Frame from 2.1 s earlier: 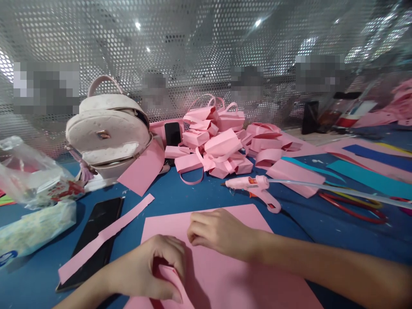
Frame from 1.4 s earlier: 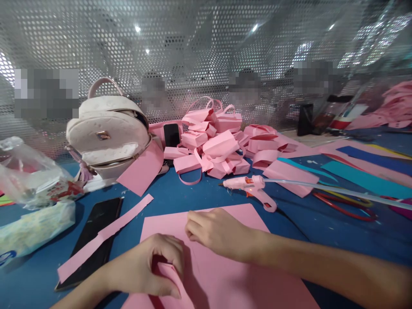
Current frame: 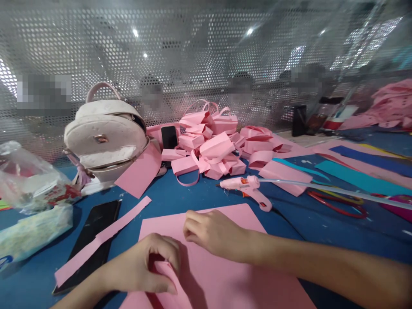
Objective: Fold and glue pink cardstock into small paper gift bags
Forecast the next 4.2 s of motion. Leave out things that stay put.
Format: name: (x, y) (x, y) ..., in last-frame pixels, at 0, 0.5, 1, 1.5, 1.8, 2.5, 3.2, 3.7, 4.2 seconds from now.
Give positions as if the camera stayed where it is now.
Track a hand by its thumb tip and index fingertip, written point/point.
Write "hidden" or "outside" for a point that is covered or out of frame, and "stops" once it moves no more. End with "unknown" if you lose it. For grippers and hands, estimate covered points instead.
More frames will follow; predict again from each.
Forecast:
folded pink cardstock bag piece: (171, 288) (174, 280) (176, 271) (178, 268) (177, 264) stops
left hand: (184, 298)/(174, 293) (176, 247)/(173, 251) (178, 244)/(176, 249) (179, 245)/(175, 249) (180, 241)/(171, 245) (179, 241)/(174, 244) (179, 240)/(176, 242) (179, 239)/(174, 242) (178, 239)/(172, 243)
right hand: (190, 234)/(189, 238) (184, 240)/(190, 240) (186, 244)/(187, 242) (191, 237)/(195, 236) (187, 230)/(192, 230) (187, 232)/(194, 228) (188, 234)/(192, 231) (188, 230)/(192, 230) (189, 224)/(197, 227)

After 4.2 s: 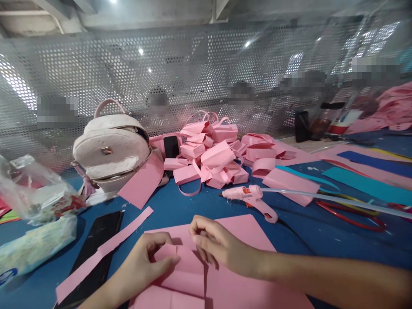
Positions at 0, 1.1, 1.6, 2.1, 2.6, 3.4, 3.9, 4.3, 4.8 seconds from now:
folded pink cardstock bag piece: (179, 282) (173, 274) (176, 274) (178, 280) (176, 288) (175, 298) (176, 295) (162, 300) (157, 300)
left hand: (179, 253)/(173, 258) (173, 239)/(164, 249) (173, 242)/(180, 247) (174, 250)/(185, 255) (177, 257)/(183, 262) (179, 268)/(183, 277) (179, 268)/(183, 275) (160, 285)/(162, 295) (164, 303)/outside
right hand: (188, 237)/(198, 241) (190, 237)/(198, 240) (192, 234)/(198, 235) (183, 244)/(184, 240) (182, 257)/(184, 263) (183, 303)/(187, 282) (184, 268)/(193, 252) (185, 250)/(189, 252) (204, 247)/(186, 253)

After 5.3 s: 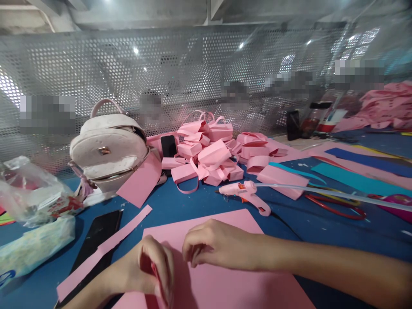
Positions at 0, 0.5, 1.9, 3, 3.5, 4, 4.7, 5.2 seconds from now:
right hand: (195, 267)/(189, 267) (193, 269)/(192, 266) (211, 251)/(205, 247) (188, 235)/(188, 241) (194, 234)/(194, 234) (190, 242)/(189, 252) (190, 233)/(190, 238) (192, 233)/(194, 234)

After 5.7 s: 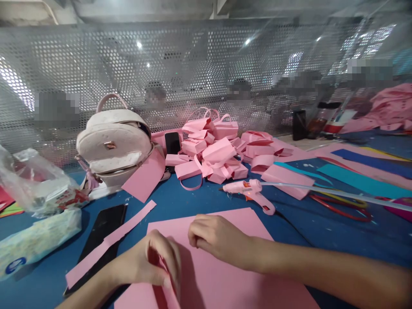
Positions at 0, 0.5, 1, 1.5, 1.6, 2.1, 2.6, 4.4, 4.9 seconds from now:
folded pink cardstock bag piece: (169, 288) (169, 290) (169, 285) (168, 286) (169, 287) (170, 308) outside outside (185, 245)
left hand: (178, 289)/(183, 287) (178, 291)/(182, 292) (176, 287)/(182, 291) (176, 289)/(182, 290) (177, 289)/(182, 290) (181, 294)/(179, 285) (184, 299)/(180, 287) (168, 280)/(151, 283) (161, 230)/(176, 229)
right hand: (195, 240)/(195, 248) (199, 252)/(200, 257) (195, 237)/(197, 226) (194, 234)/(195, 227) (194, 231)/(192, 227) (190, 239)/(196, 236) (201, 236)/(204, 236) unknown

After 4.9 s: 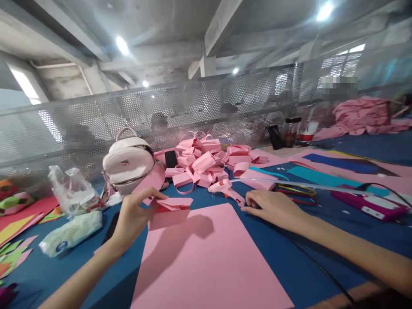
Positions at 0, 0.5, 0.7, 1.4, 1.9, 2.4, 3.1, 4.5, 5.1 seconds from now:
folded pink cardstock bag piece: (171, 209) (177, 209) (178, 207) (177, 207) (174, 205) (170, 207) (171, 207) (170, 203) (170, 201)
pink hot glue gun: (225, 187) (225, 185) (229, 175) (221, 192) (208, 184) (202, 186) (201, 185) (203, 178) (204, 176)
left hand: (157, 201)/(165, 200) (167, 203)/(178, 200) (168, 198)/(172, 201) (171, 200)/(177, 202) (167, 198)/(172, 199) (164, 198)/(169, 200) (164, 200)/(169, 202) (161, 197)/(166, 200) (159, 196)/(164, 199)
right hand: (242, 206)/(250, 208) (227, 191)/(224, 192) (225, 184)/(228, 191) (215, 203)/(208, 201) (205, 192)/(208, 199) (200, 195)/(207, 203) (200, 193)/(209, 205) (202, 186)/(210, 197) (205, 185)/(208, 192)

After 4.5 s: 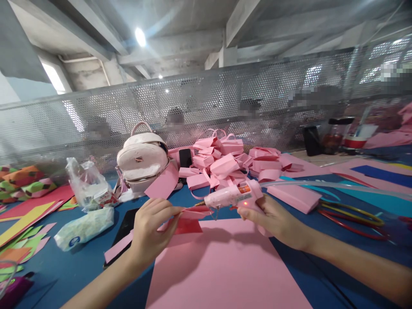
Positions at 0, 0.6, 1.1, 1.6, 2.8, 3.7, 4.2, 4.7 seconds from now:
folded pink cardstock bag piece: (189, 219) (188, 216) (188, 215) (187, 213) (178, 216) (178, 223) (168, 207) (181, 215)
left hand: (178, 210)/(184, 214) (176, 208)/(182, 212) (175, 206)/(181, 210) (173, 205)/(180, 209) (169, 196)/(170, 203) (173, 196)/(172, 205) (168, 202)/(168, 207) (175, 210)/(175, 217)
right hand: (234, 206)/(241, 218) (236, 203)/(237, 210) (236, 202)/(249, 216) (235, 202)/(242, 214) (235, 202)/(243, 212) unknown

